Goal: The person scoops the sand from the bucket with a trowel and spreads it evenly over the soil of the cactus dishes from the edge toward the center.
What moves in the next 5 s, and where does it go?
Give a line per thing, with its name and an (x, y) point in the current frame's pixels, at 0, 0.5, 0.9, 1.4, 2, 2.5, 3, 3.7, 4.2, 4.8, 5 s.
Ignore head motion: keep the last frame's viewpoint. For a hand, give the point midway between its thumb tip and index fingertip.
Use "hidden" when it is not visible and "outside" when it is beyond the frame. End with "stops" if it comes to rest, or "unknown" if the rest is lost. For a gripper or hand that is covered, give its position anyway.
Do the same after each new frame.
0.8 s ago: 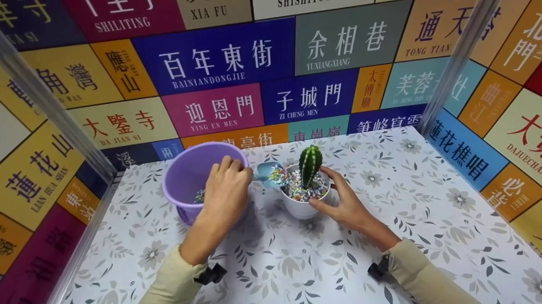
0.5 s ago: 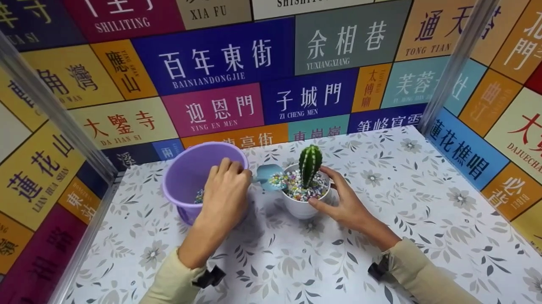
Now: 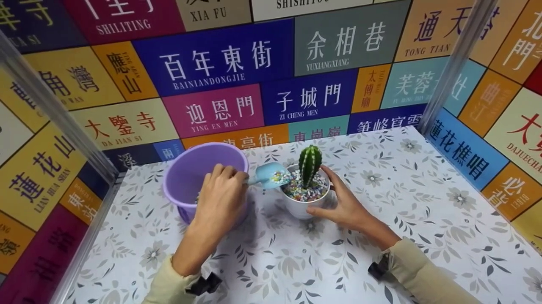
light blue plastic trowel: (268, 177) (277, 185) (276, 188) (272, 180) (273, 182) (278, 184) (280, 185) (289, 199) (291, 196) (277, 187) (271, 183)
left hand: (251, 177) (260, 183) (258, 185) (254, 176) (256, 178) (259, 181) (261, 184) (275, 196) (275, 191) (263, 180) (257, 176)

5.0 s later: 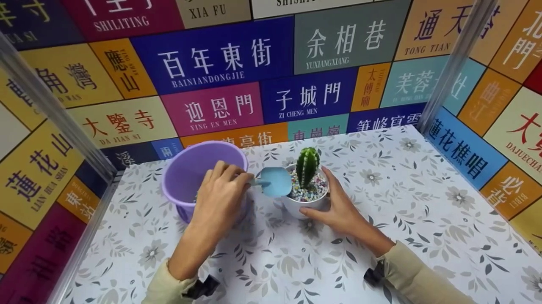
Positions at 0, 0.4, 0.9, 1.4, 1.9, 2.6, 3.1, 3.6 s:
light blue plastic trowel: (271, 182) (263, 171) (237, 167) (221, 168) (217, 177) (214, 192) stops
left hand: (256, 175) (245, 170) (219, 171) (203, 173) (201, 177) (205, 159) (223, 132) (232, 115)

